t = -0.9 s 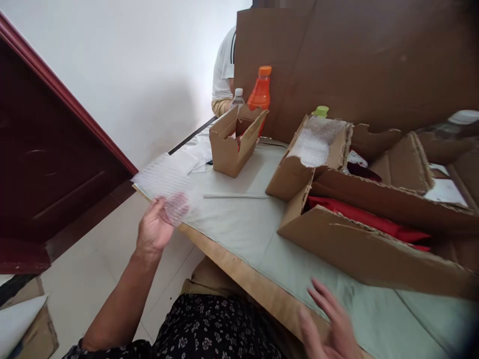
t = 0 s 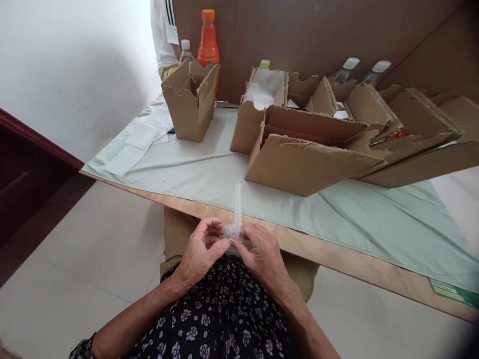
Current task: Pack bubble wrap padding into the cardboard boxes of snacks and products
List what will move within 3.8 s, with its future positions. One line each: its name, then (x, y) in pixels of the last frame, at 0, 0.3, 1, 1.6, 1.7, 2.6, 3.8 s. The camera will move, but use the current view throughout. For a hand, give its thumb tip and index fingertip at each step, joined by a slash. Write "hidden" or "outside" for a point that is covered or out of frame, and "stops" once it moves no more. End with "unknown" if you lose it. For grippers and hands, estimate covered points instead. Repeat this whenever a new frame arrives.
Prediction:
clear bubble wrap sheet: (235, 224) (236, 237) (223, 243) (228, 238) (240, 236) (272, 225) (272, 225)
left hand: (227, 238)/(219, 223) (214, 228)/(225, 236) (244, 246)/(231, 257) (206, 228)/(217, 234) (214, 230)/(219, 235) (249, 225)/(255, 204) (240, 200)/(236, 194)
right hand: (233, 234)/(240, 245) (244, 243)/(244, 249) (250, 248)/(244, 251) (285, 252)/(279, 246) (304, 240)/(298, 232) (300, 229)/(301, 214) (309, 227)/(315, 223)

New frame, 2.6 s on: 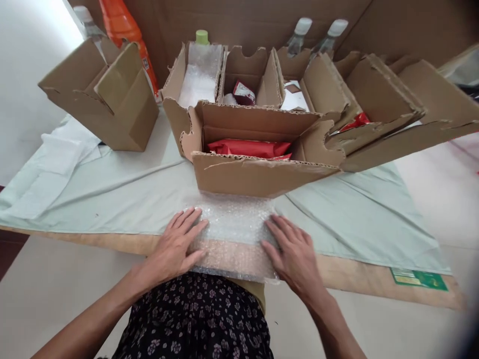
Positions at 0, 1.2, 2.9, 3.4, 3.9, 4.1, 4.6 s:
clear bubble wrap sheet: (234, 237) (233, 236) (309, 14) (262, 179) (243, 244) (234, 229) (238, 243)
left hand: (204, 246)/(210, 220) (190, 219)/(188, 210) (192, 84)/(204, 71) unknown
right hand: (260, 241)/(260, 223) (269, 237)/(277, 228) unknown

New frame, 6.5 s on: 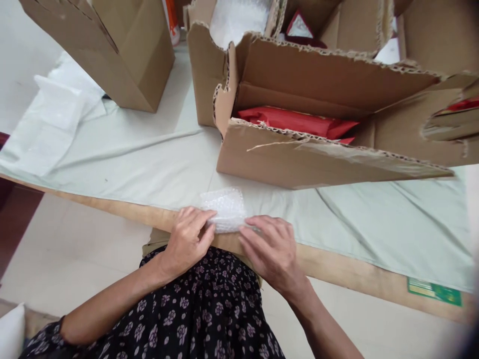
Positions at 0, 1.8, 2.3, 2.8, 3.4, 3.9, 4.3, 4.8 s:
cardboard box with red snack bags: (314, 122) (311, 125) (306, 130) (313, 171) (111, 135) (130, 120) (141, 102) (169, 35)
clear bubble wrap sheet: (223, 210) hidden (240, 131) (240, 131) (240, 131) (240, 131) (240, 131) hidden
left hand: (211, 222)/(217, 214) (223, 156)/(241, 126) (230, 171)/(214, 126) (240, 230)/(229, 215) (142, 214)/(112, 187) (171, 216)/(136, 191) (168, 189)/(136, 157) (187, 132)/(163, 90)
right hand: (241, 230)/(237, 223) (233, 138)/(238, 142) (346, 194)/(365, 171) (342, 231)/(345, 231) (160, 112)/(177, 82) (173, 130)/(177, 100) (202, 130)/(197, 122) (212, 125)/(207, 123)

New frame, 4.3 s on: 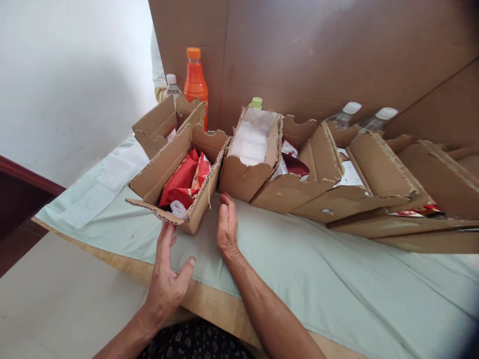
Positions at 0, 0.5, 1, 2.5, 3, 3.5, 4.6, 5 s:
cardboard box with red snack bags: (183, 182) (210, 147) stops
cardboard box with red, orange and pink packets: (166, 122) (166, 122) (165, 134) (297, 221) stops
clear bubble wrap strip: (99, 191) (99, 191) (99, 191) (99, 191) (108, 177) (102, 182) (231, 308) (234, 307)
left hand: (190, 255)/(171, 223) (212, 203)/(200, 175) (149, 147)/(150, 143) (205, 218)/(206, 203) (107, 201)/(110, 202) (96, 209)/(101, 208) (189, 293)/(198, 279) (195, 288)/(195, 285)

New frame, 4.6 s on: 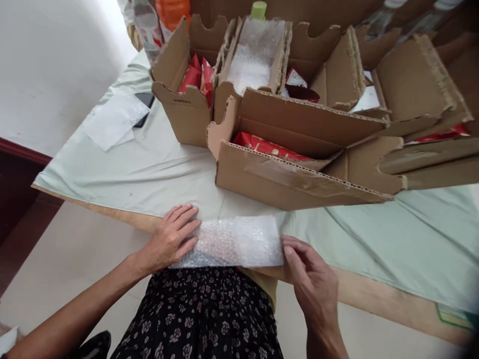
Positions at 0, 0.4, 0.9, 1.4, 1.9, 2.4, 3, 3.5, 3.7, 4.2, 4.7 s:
clear bubble wrap strip: (228, 242) (238, 245) (274, 232) (250, 216) (259, 217) (253, 215) (271, 223) (225, 214) (215, 216) (220, 220) (195, 204)
left hand: (191, 235)/(198, 224) (196, 231)/(196, 229) (198, 199)/(204, 199) (231, 236)/(242, 231) (236, 238)/(248, 231) (190, 204)/(188, 197) (198, 211)/(194, 188) (216, 232)/(217, 205) (211, 225)/(208, 200) (191, 212)/(183, 196) (173, 179)/(175, 173)
right hand: (288, 248)/(283, 247) (257, 254)/(251, 248) (313, 264)/(312, 272) (304, 240)/(302, 232) (266, 235)/(255, 228) (312, 244)/(318, 245) (319, 252)/(340, 244) (234, 245)/(251, 211) (253, 237)/(258, 216) (252, 225)/(260, 211) (221, 235)/(229, 212)

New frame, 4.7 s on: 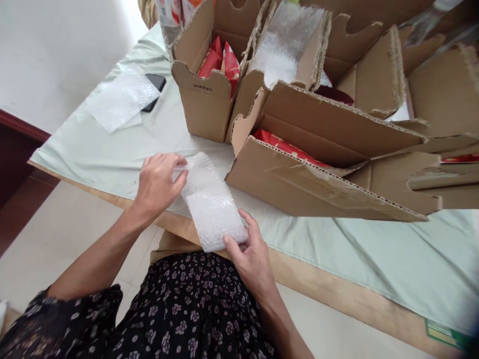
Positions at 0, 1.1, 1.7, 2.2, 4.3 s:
cardboard box with red, orange and pink packets: (322, 158) (322, 158) (322, 158) (322, 158) (319, 178)
clear bubble wrap strip: (212, 202) (203, 199) (202, 206) (202, 200) (282, 151)
left hand: (184, 171)/(186, 166) (184, 195)/(186, 198) (190, 238)/(195, 226) (189, 223)/(190, 209) (239, 180)/(259, 177)
right hand: (228, 235)/(238, 211) (236, 232)/(222, 212) (220, 229)/(214, 231) (210, 230)/(202, 225) (331, 129)/(299, 139)

